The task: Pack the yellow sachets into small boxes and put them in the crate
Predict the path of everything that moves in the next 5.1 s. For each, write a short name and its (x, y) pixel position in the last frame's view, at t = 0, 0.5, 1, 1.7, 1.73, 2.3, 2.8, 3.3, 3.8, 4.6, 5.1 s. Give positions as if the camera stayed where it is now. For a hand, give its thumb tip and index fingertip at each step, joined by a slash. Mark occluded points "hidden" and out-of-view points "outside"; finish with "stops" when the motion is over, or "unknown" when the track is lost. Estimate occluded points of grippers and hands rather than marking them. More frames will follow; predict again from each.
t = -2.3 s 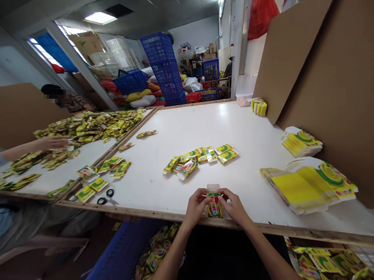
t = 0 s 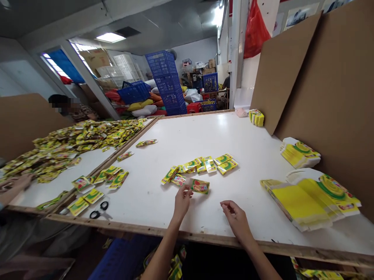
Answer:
small yellow box: (200, 186) (218, 217) (221, 218) (221, 219) (221, 219) (166, 248) hidden hidden hidden hidden hidden
small yellow box: (170, 175) (170, 175) (170, 175) (170, 175) (170, 175) (170, 175) (173, 172) (210, 207) (222, 218) (226, 223) (226, 222)
left hand: (192, 189)/(190, 190) (215, 210)/(213, 202) (220, 209)/(217, 201) (220, 204)/(220, 205) (220, 204)/(220, 205) (176, 221)/(179, 220) (170, 179)/(170, 176) (202, 196)/(202, 199) (221, 213)/(217, 204) (224, 209)/(225, 206) (226, 210)/(226, 207)
right hand: (223, 205)/(220, 205) (222, 209)/(220, 203) (225, 206)/(222, 202) (225, 204)/(223, 207) (225, 205)/(223, 207) (226, 211)/(223, 210) (225, 210)/(222, 210) (224, 214)/(222, 207) (225, 212)/(224, 203) (228, 210)/(225, 208) (230, 208)/(227, 209)

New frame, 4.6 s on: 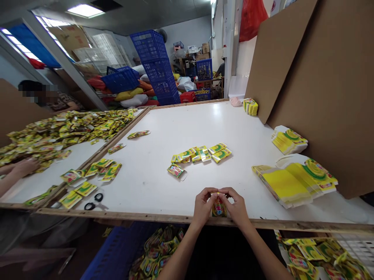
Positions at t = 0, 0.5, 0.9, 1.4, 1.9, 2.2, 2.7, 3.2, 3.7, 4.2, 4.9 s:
small yellow box: (219, 206) (219, 205) (184, 212) hidden hidden hidden hidden hidden hidden hidden hidden
small yellow box: (176, 172) (176, 172) (176, 172) (178, 175) (213, 193) (217, 202) stops
left hand: (217, 194)/(218, 192) (219, 195)/(219, 193) (185, 201)/(187, 199) (176, 180)/(183, 169) (218, 194)/(208, 179) (218, 197)/(211, 187) (214, 195)/(212, 188) (215, 190)/(214, 189) (214, 190)/(214, 189) (213, 191)/(214, 190) (218, 199)/(216, 194)

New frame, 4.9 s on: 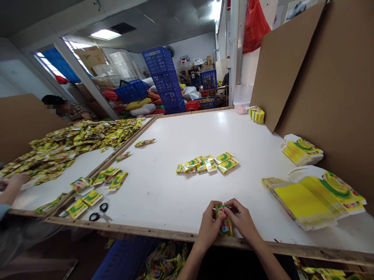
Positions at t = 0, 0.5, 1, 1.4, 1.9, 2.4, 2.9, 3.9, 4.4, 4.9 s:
small yellow box: (224, 220) (225, 220) (224, 219) (224, 220) (225, 220) (224, 220) (188, 227) hidden hidden hidden
small yellow box: hidden hidden hidden hidden hidden hidden (189, 165) (190, 169) (192, 174) (192, 175)
left hand: (226, 215)/(224, 208) (225, 214)/(224, 206) (225, 214)/(224, 206) (225, 213)/(224, 206) (225, 213)/(224, 206) (225, 214)/(223, 206) (186, 218)/(182, 210) (193, 176)/(189, 166) (193, 181)/(189, 171) (194, 182)/(190, 172)

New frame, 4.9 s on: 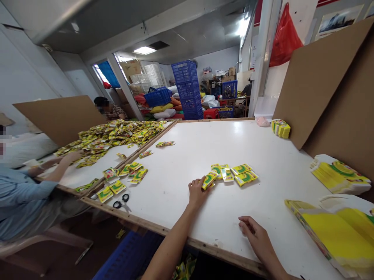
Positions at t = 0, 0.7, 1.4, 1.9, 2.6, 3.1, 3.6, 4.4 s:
small yellow box: hidden hidden hidden hidden (168, 175) (203, 202) stops
small yellow box: (140, 176) (140, 176) (140, 176) (145, 173) (164, 185) (183, 214) stops
small yellow box: hidden hidden hidden (139, 166) (166, 165) (201, 177) stops
bunch of small yellow boxes: (112, 185) (112, 185) (112, 185) (112, 185) (112, 185) (121, 183) (147, 178) (185, 181)
left hand: (209, 187)/(206, 177) (210, 187)/(205, 178) (188, 183)/(181, 173) (144, 168)/(135, 167) (169, 175)/(166, 165) (126, 176)/(119, 174) (152, 176)/(150, 169) (189, 191)/(185, 180)
right hand: (241, 222)/(238, 221) (241, 223)/(239, 221) (243, 229)/(242, 226) (226, 199)/(229, 196) (212, 194)/(215, 184) (213, 193)/(214, 184) (213, 194)/(215, 186) (236, 202)/(233, 200)

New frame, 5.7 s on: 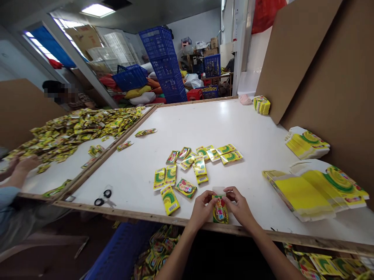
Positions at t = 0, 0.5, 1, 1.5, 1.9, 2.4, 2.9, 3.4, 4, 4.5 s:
left hand: (218, 199)/(218, 197) (219, 199)/(217, 192) (220, 194)/(219, 193) (220, 201)/(219, 195) (221, 203)/(219, 197) (221, 205)/(220, 198) (222, 206)/(222, 199) (225, 209)/(223, 197) stops
right hand: (223, 197)/(223, 194) (223, 197)/(220, 195) (222, 192)/(222, 196) (223, 198)/(223, 198) (222, 199)/(225, 203) (222, 202)/(228, 203) (222, 202)/(228, 203) (225, 203)/(226, 203) (225, 205)/(228, 205) (224, 202)/(224, 201)

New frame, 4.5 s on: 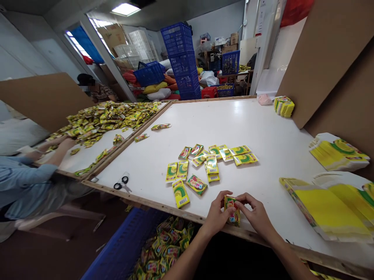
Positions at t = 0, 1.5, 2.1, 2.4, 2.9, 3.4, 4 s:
small yellow box: (232, 211) (229, 209) (230, 209) (229, 210) (228, 208) (228, 209) (217, 211)
left hand: (235, 209)/(232, 195) (227, 199)/(230, 196) (226, 197)/(230, 198) (225, 196)/(228, 197) (225, 196)/(227, 197) (226, 201)/(228, 198) (215, 208)/(214, 200)
right hand: (236, 202)/(235, 202) (236, 196)/(235, 198) (236, 198)/(234, 201) (237, 201)/(235, 202) (236, 201)/(234, 202) (235, 201)/(234, 202) (224, 206)/(222, 200)

